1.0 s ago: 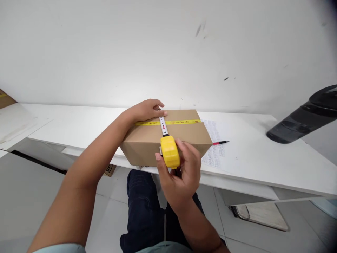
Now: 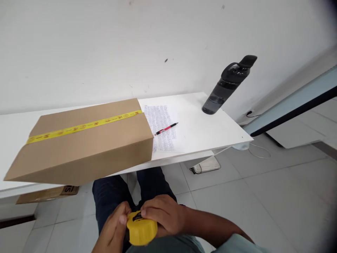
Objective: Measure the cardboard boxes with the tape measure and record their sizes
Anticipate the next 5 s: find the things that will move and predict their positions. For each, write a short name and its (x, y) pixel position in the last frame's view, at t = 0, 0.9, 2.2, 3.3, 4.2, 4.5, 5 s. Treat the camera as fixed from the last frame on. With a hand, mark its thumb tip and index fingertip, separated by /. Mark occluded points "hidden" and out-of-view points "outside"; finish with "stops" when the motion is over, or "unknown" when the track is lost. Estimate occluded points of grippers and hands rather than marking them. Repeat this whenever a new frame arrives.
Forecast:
yellow tape measure: (142, 228) (178, 194) (172, 172) (172, 172) (171, 172) (171, 171) (168, 190)
red and black pen: (166, 129) (166, 128) (192, 133) (193, 133) (193, 132) (193, 131) (172, 135)
left hand: (126, 210)/(129, 226) (183, 198)/(170, 157) (179, 175)/(163, 149) (177, 175)/(164, 150) (177, 174)/(164, 150) (176, 174)/(163, 150) (178, 199)/(162, 165)
right hand: (147, 242)/(141, 214) (175, 127)/(171, 124) (175, 133)/(177, 141) (177, 133)/(179, 141) (180, 131)/(180, 139) (179, 130)/(180, 139) (176, 136)/(174, 129)

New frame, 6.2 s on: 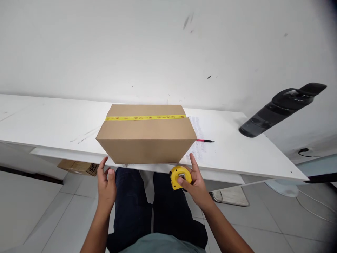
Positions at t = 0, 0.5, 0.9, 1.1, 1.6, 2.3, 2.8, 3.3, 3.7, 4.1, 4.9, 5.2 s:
cardboard box with yellow tape: (147, 134) (147, 134) (147, 134) (147, 134) (147, 134) (147, 134) (147, 134) (136, 132) stops
yellow tape measure: (181, 178) (175, 204) (209, 161) (235, 123) (211, 123) (215, 174) (190, 157) (159, 196) (166, 188) (166, 191) (210, 159) (195, 129)
left hand: (111, 168)/(106, 158) (156, 227)/(152, 216) (93, 173)/(84, 179) (68, 136)/(63, 131) (107, 143)/(103, 127) (166, 192)/(165, 194) (179, 170)/(168, 150) (146, 156)/(144, 141) (133, 172)/(130, 155) (145, 206)/(150, 209) unknown
right hand: (178, 175)/(190, 154) (182, 229)/(182, 185) (201, 173)/(231, 157) (230, 128)/(254, 121) (204, 130)/(219, 113) (214, 182)/(230, 154) (193, 159)/(196, 138) (161, 213)/(151, 166) (167, 199)/(163, 157) (168, 209)/(168, 169) (204, 168)/(220, 146) (194, 137)/(206, 117)

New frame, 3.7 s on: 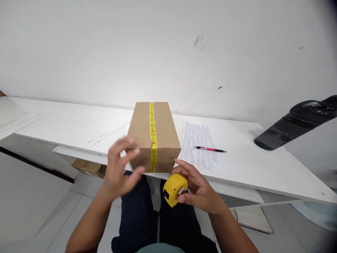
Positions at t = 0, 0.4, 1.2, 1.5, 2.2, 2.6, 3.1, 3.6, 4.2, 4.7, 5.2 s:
cardboard box with yellow tape: (153, 137) (153, 137) (153, 137) (153, 137) (153, 137) (153, 137) (153, 137) (153, 137) (140, 132) (157, 145) (158, 150)
yellow tape measure: (175, 189) (175, 190) (220, 163) (205, 135) (221, 140) (192, 185) (181, 163) (149, 190) (178, 109) (197, 116) (217, 140)
left hand: (145, 170)/(144, 153) (155, 202)/(159, 205) unknown
right hand: (176, 200)/(174, 160) (177, 207)/(178, 169) (214, 171)/(230, 152) (204, 142)/(216, 124) (222, 147)/(232, 129) (196, 195)/(198, 164) (184, 168)/(181, 142) (152, 202)/(149, 157) (179, 106)/(175, 110) (192, 117)/(196, 118) (210, 145)/(218, 141)

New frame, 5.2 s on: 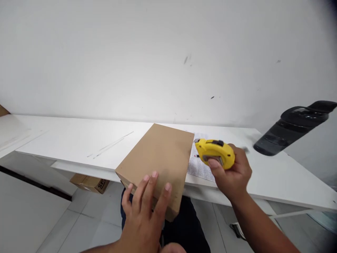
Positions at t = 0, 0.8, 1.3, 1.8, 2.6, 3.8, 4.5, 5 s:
cardboard box with yellow tape: (157, 166) (150, 144) stops
yellow tape measure: (215, 153) (196, 182) (203, 146) (193, 149) (213, 220) (220, 201) stops
red and black pen: (197, 156) (197, 156) (197, 156) (197, 156) (197, 156) (246, 166) (241, 165) (243, 164)
left hand: (180, 252)/(163, 185) (168, 186)/(174, 180) (101, 143)/(106, 136) (118, 153)/(127, 144) (158, 240)/(165, 248) (218, 200)/(214, 187) (219, 200)/(216, 187) (221, 200)/(216, 186)
right hand: (208, 159)/(215, 153) (201, 191)/(191, 175) (200, 150)/(198, 139) (193, 155)/(191, 139) (226, 231)/(206, 198) (224, 154)/(217, 162) (218, 159)/(225, 167) (218, 158)/(226, 167)

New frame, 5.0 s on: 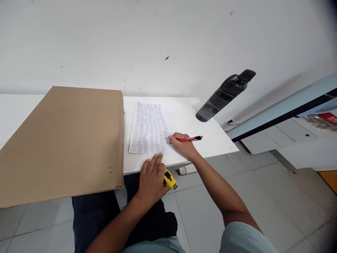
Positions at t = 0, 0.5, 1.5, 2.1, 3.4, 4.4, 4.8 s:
yellow tape measure: (170, 179) (169, 178) (169, 181) (162, 194) (157, 229) (138, 154) (137, 159)
red and black pen: (187, 140) (187, 139) (189, 139) (167, 136) (155, 147) stops
left hand: (170, 177)/(166, 167) (171, 177)/(166, 166) (172, 182)/(166, 167) (176, 202)/(165, 179) unknown
right hand: (168, 137)/(174, 144) (169, 136)/(175, 144) (171, 138)/(177, 145) (171, 136)/(171, 126) outside/(156, 197) (135, 167)/(143, 133) (134, 170)/(143, 136)

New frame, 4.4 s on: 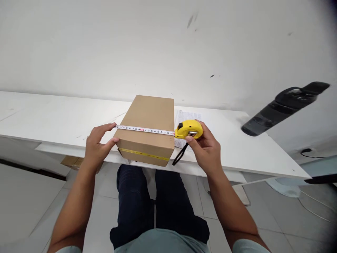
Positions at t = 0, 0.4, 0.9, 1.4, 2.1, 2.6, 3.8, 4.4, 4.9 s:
yellow tape measure: (189, 130) (190, 131) (190, 131) (190, 131) (241, 159) (182, 165) (166, 177) (195, 120) (182, 123)
left hand: (119, 137)/(115, 125) (118, 135)/(114, 123) (121, 124)/(121, 124) (125, 125)/(121, 125) (49, 143)/(45, 161) (168, 194)/(170, 175) (148, 191)/(154, 187) (71, 148)/(71, 143) (82, 154)/(94, 141)
right hand: (186, 137)/(192, 120) (186, 137)/(193, 120) (186, 139)/(193, 122) (185, 139)/(193, 122) (227, 167)/(239, 151) (188, 173)/(178, 146) (167, 189)/(168, 163) (195, 124)/(202, 110) (183, 129)/(191, 112)

